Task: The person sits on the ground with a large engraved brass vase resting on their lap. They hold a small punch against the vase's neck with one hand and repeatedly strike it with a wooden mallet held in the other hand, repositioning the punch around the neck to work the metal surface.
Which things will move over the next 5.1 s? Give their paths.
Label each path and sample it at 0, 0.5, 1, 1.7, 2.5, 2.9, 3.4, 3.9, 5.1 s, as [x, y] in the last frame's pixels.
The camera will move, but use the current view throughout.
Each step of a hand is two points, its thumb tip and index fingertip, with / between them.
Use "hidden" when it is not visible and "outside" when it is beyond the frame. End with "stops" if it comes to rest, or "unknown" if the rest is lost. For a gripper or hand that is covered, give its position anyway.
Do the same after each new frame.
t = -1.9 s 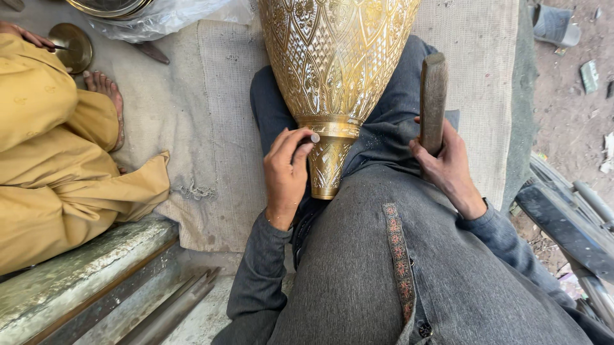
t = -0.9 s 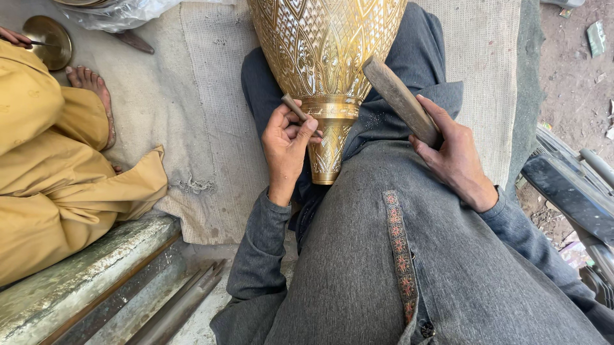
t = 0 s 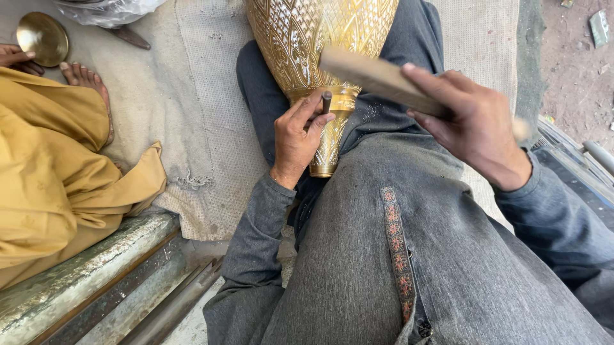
small metal punch: [326, 103] [328, 104] [328, 108] [331, 115] [306, 121] [307, 121] [315, 112] [316, 111] [312, 117]
flat wooden mallet stick: [414, 92] [406, 95] [420, 88] [411, 85] [408, 94] [438, 72] [416, 58] [396, 69] [397, 71]
left hand: [334, 116]/[326, 86] [335, 119]/[326, 88] [334, 121]/[328, 91] [338, 126]/[334, 100] [317, 124]/[304, 109] [319, 125]/[300, 104] [325, 118]/[311, 97] [329, 117]/[310, 95] [323, 120]/[306, 102]
right hand: [409, 117]/[407, 67] [407, 126]/[409, 70] [409, 123]/[420, 56] [405, 123]/[422, 56] [408, 126]/[412, 73] [413, 88]/[392, 58] [389, 78]/[363, 44] [359, 87]/[327, 66] [372, 96]/[341, 65]

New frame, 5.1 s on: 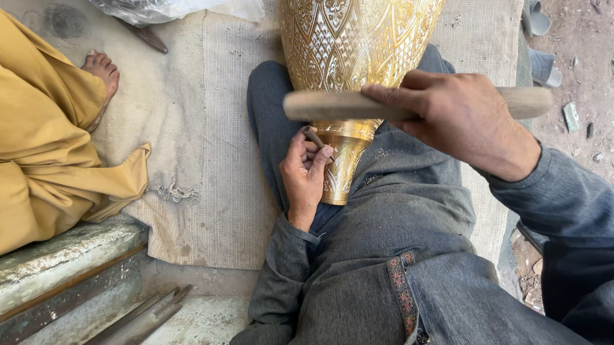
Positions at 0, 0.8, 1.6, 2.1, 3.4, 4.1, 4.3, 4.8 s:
flat wooden mallet stick: [418, 103] [394, 102] [416, 109] [413, 99] [388, 100] [406, 101] [401, 110] [413, 110]
right hand: [389, 125]/[364, 89] [370, 117]/[347, 89] [382, 128]/[358, 99] [385, 122]/[361, 84] [366, 121]/[345, 85] [378, 126]/[355, 86] [372, 135]/[343, 101] [370, 132]/[344, 102]

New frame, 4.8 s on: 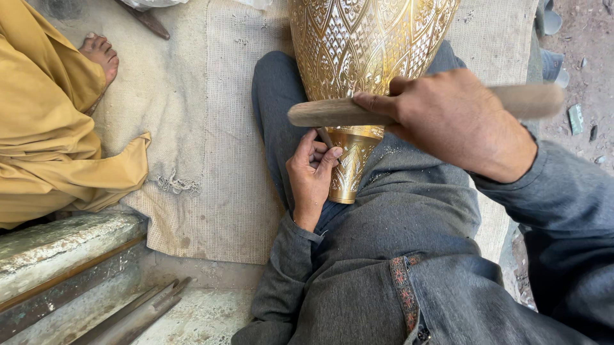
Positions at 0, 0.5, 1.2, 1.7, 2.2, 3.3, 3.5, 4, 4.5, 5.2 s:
flat wooden mallet stick: [425, 107] [425, 106] [428, 113] [416, 105] [420, 102] [414, 99] [409, 97] [401, 104] [412, 102] [395, 89]
right hand: [380, 129]/[354, 97] [388, 132]/[356, 101] [400, 139]/[366, 106] [382, 133]/[352, 100] [384, 125]/[352, 97] [388, 130]/[356, 92] [386, 125]/[359, 83] [377, 122]/[364, 98] [391, 129]/[358, 101] [385, 112]/[367, 73]

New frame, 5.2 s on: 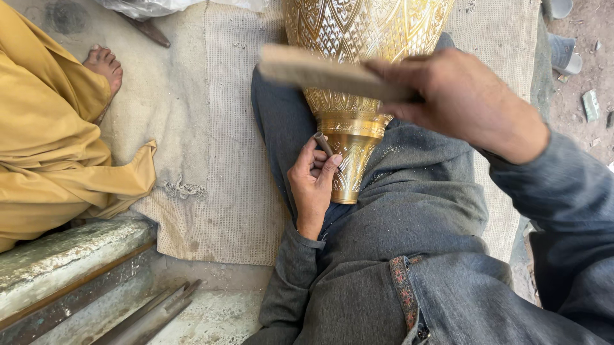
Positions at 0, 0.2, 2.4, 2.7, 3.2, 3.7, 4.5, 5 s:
large engraved brass vase: [366, 43] [366, 43] outside outside [324, 10] [327, 30] [347, 21] [352, 14]
small metal punch: [327, 149] [314, 151] hidden [198, 88] [239, 78] [248, 76] hidden hidden
flat wooden mallet stick: [393, 86] [431, 110] hidden hidden hidden hidden hidden hidden
left hand: [338, 156]/[321, 134] [324, 154]/[308, 137] [211, 77]/[175, 52] [206, 50]/[188, 50] [267, 60]/[232, 53] [262, 57]/[242, 53] [247, 22]/[248, 22] [253, 26]/[252, 23]
right hand: [385, 111]/[364, 71] [424, 141]/[405, 81] outside [345, 33]/outside outside [406, 60]/[438, 26] [393, 109]/[385, 99] [378, 124]/[354, 128]

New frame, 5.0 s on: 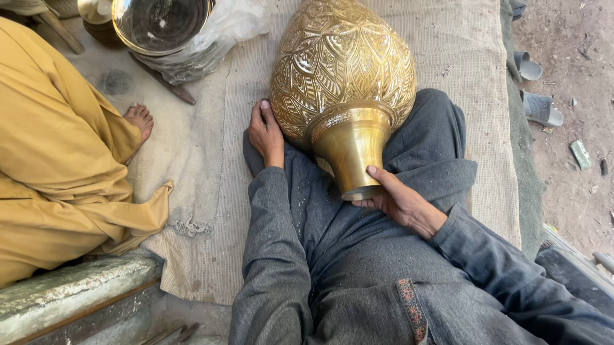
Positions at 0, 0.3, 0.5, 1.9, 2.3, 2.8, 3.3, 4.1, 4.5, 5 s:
large engraved brass vase: [343, 79] [349, 96] [350, 94] [344, 96] [335, 95] [335, 94] [338, 90] [354, 83] [349, 92] [349, 92]
small metal punch: hidden hidden hidden hidden [291, 201] [247, 238] [242, 234] [307, 193] [277, 207] [304, 179]
left hand: [263, 88]/[263, 86] [266, 97]/[267, 97] [268, 97]/[271, 100] [316, 177]/[360, 176] [297, 188]/[300, 197] [248, 225]/[234, 223] [242, 216]/[231, 219] [319, 173]/[334, 175] [288, 202]/[282, 202] [318, 182]/[304, 172]
right hand: [372, 167]/[352, 172] [370, 196]/[349, 208] [370, 198]/[353, 205] [402, 91]/[421, 59] [392, 61]/[398, 43] [402, 74]/[408, 55] [397, 69]/[401, 50] [405, 44]/[402, 25] [460, 132]/[466, 124] [458, 183]/[477, 179]

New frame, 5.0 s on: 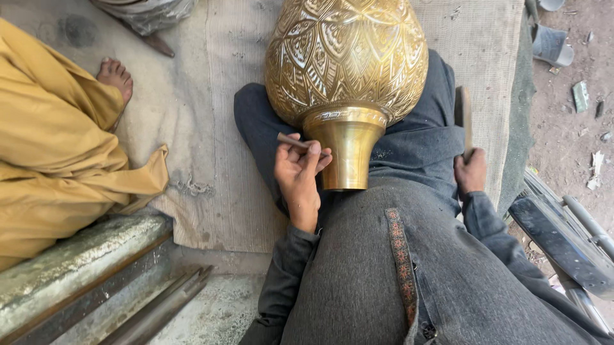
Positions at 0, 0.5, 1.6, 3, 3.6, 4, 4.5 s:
small metal punch: [299, 144] [303, 145] [314, 139] [316, 141] [319, 142] stops
flat wooden mallet stick: [464, 132] [482, 60] [389, 60] [379, 64] [424, 74] [406, 81] [434, 81]
left hand: [314, 147]/[299, 136] [314, 147]/[301, 134] [324, 141]/[303, 122] [329, 143]/[306, 125] stops
right hand: [452, 138]/[471, 134] [460, 89]/[483, 65] [350, 80]/[333, 69] [361, 90]/[340, 67] [369, 102]/[350, 73] [367, 107]/[338, 69] [383, 107]/[356, 85]

